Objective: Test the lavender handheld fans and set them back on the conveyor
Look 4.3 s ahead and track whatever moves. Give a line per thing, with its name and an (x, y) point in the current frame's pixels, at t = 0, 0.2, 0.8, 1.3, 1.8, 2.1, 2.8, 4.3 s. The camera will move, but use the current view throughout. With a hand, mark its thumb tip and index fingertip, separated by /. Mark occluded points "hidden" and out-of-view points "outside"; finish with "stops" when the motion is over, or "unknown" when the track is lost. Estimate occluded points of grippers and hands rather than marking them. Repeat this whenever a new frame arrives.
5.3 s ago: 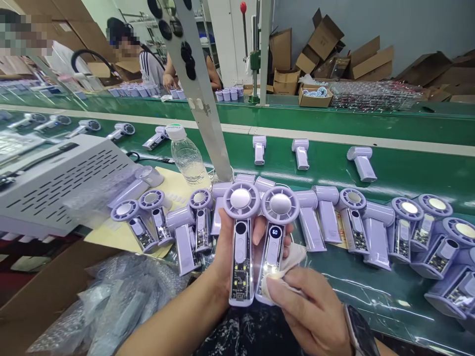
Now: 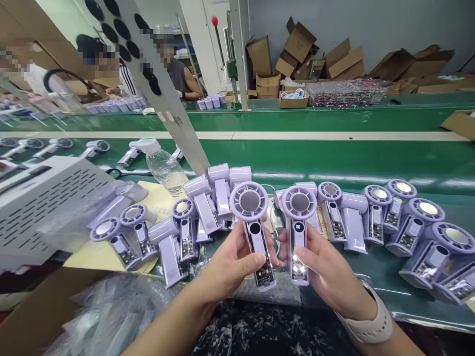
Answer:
lavender handheld fan: (254, 229) (250, 231) (254, 229) (255, 230) (251, 226) (251, 228) (260, 233) (274, 240)
lavender handheld fan: (299, 229) (299, 233) (307, 238) (306, 234) (308, 231) (309, 231) (316, 240) (326, 248)
left hand: (269, 259)/(269, 227) (265, 254)/(266, 227) (263, 241)/(266, 233) (266, 243)/(269, 232) (263, 235)/(266, 224) (260, 244)/(266, 222) (271, 254)/(269, 234) (276, 240)/(281, 227)
right hand: (296, 245)/(286, 232) (294, 251)/(284, 234) (303, 245)/(289, 239) (303, 238)/(290, 238) (305, 234)/(292, 237) (306, 235)/(294, 236) (317, 239)/(304, 235) (340, 231)/(315, 229)

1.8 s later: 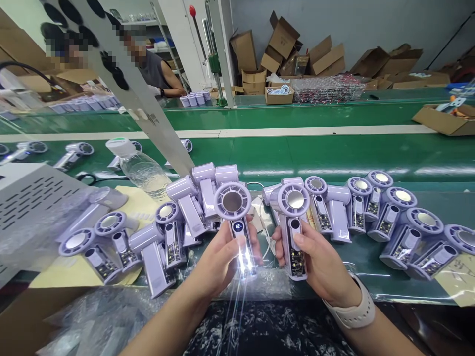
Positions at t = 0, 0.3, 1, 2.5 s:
lavender handheld fan: (237, 227) (237, 229) (246, 234) (260, 239)
lavender handheld fan: (295, 227) (296, 227) (302, 235) (311, 243)
left hand: (249, 236)/(253, 223) (246, 245)/(253, 221) (258, 254)/(256, 233) (261, 240)/(267, 225)
right hand: (291, 231)/(279, 235) (292, 231)/(281, 233) (302, 234)/(291, 231) (323, 225)/(300, 225)

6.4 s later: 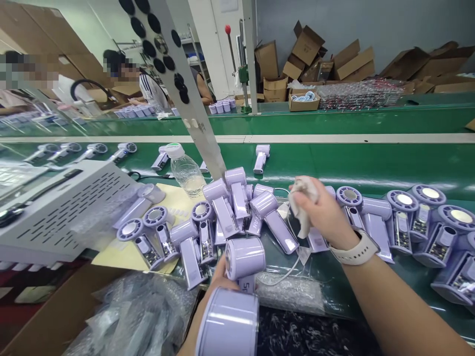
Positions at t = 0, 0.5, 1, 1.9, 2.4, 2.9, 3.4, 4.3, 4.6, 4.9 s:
lavender handheld fan: hidden (277, 226) outside hidden hidden hidden hidden hidden hidden hidden
lavender handheld fan: hidden (309, 208) outside hidden hidden hidden hidden hidden hidden hidden
lavender handheld fan: (273, 220) (273, 220) (273, 220) (210, 223) (198, 224) (214, 222) (204, 222) (234, 225) (252, 221) (264, 228)
lavender handheld fan: (261, 158) (261, 158) (261, 158) (250, 150) (183, 211) (197, 207) (201, 199) (270, 202) (324, 207) (328, 213)
white wiping cloth: (301, 201) (293, 208) (284, 216) stops
white charging cable: (286, 275) (286, 275) (286, 275) (286, 275) (276, 269) (264, 261) (265, 253) (295, 268) stops
right hand: (296, 194)/(299, 181) (303, 277)/(326, 184) outside (269, 173)/(264, 177) (243, 266)/(241, 267) (253, 257)/(259, 277) (259, 252)/(261, 273) (273, 248)/(267, 213) (305, 231)/(302, 222) (314, 234)/(307, 225)

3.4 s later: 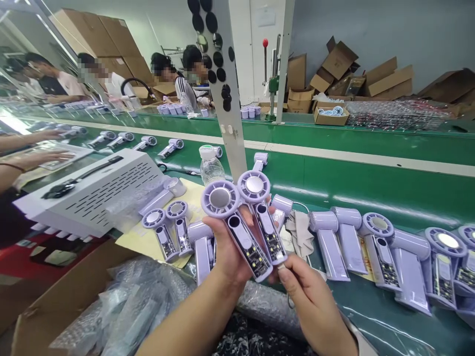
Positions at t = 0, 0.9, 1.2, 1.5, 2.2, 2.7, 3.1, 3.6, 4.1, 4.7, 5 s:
lavender handheld fan: (233, 225) (257, 233) (278, 233) (287, 242) (284, 239) (284, 244) (287, 240) (290, 240) (306, 258) (296, 255) (264, 248)
lavender handheld fan: (261, 212) (296, 222) (327, 233) (340, 242) (325, 245) (324, 249) (325, 248) (331, 250) (332, 271) (324, 267) (277, 250)
white wiping cloth: (298, 232) (298, 232) (298, 232) (298, 232) (298, 232) (298, 232) (298, 232) (298, 232) (302, 238) (307, 244) (310, 249)
white charging cable: (282, 267) (310, 292) stops
left hand: (207, 211)/(248, 227) (267, 237)/(267, 219) (292, 257)/(292, 226) (305, 267)/(302, 248) (300, 261)/(295, 243) (298, 257)/(297, 247) (304, 254)/(298, 238) (308, 257)/(293, 237) (300, 252)/(296, 237) (298, 241)/(307, 247) (263, 231)/(277, 244)
right hand: (279, 266)/(278, 289) (298, 266)/(291, 227) (332, 254)/(327, 243) (342, 260)/(334, 248) (328, 261)/(319, 247) (334, 258)/(324, 254) (342, 260)/(330, 258) (348, 252)/(333, 247) (363, 261)/(336, 254) (349, 251)/(328, 251) (313, 234)/(320, 261)

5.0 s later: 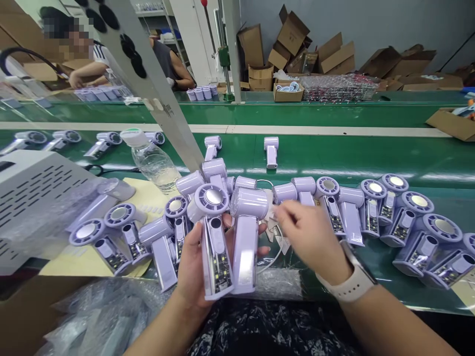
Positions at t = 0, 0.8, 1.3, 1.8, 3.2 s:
lavender handheld fan: (215, 235) (226, 251) (230, 249) (210, 244) (262, 230)
lavender handheld fan: (248, 232) (251, 239) (258, 243) (241, 225) (307, 228)
white wiping cloth: (275, 223) (263, 210) (281, 210) hidden hidden
left hand: (211, 218)/(229, 228) (217, 230)/(247, 238) (220, 223)/(246, 237) (201, 225)/(229, 232) (278, 255)/(268, 217)
right hand: (269, 209)/(277, 232) (250, 218)/(254, 187) (279, 194)/(268, 199) (261, 222)/(251, 213) (321, 215)/(309, 202)

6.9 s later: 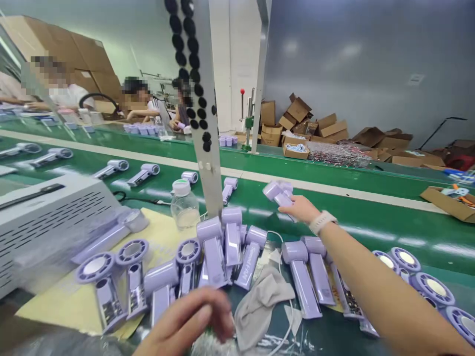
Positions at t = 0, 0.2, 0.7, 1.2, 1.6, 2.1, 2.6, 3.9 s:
lavender handheld fan: (276, 195) (242, 249) (179, 287) (206, 271) (218, 269) (229, 270) (213, 278) (250, 273)
lavender handheld fan: (286, 192) (244, 240) (197, 280) (209, 280) (242, 279) (255, 279) (249, 275) (350, 303)
white wiping cloth: (261, 302) (261, 302) (270, 271) (276, 268) stops
white charging cable: (286, 336) (286, 336) (286, 336) (239, 343) (253, 351) (267, 335) (265, 329) hidden
left hand: (206, 308)/(227, 312) (234, 287)/(257, 246) (131, 323)/(196, 286) (157, 282)/(213, 277) (186, 275)/(233, 277) (203, 293)/(247, 280) (186, 298)/(238, 292) (291, 316)/(288, 281)
right hand: (278, 208)/(281, 208) (253, 281)/(254, 250) (264, 290)/(256, 287) (237, 344)/outside (248, 348)/outside (262, 324)/outside (264, 318)/outside (324, 305)/(309, 289)

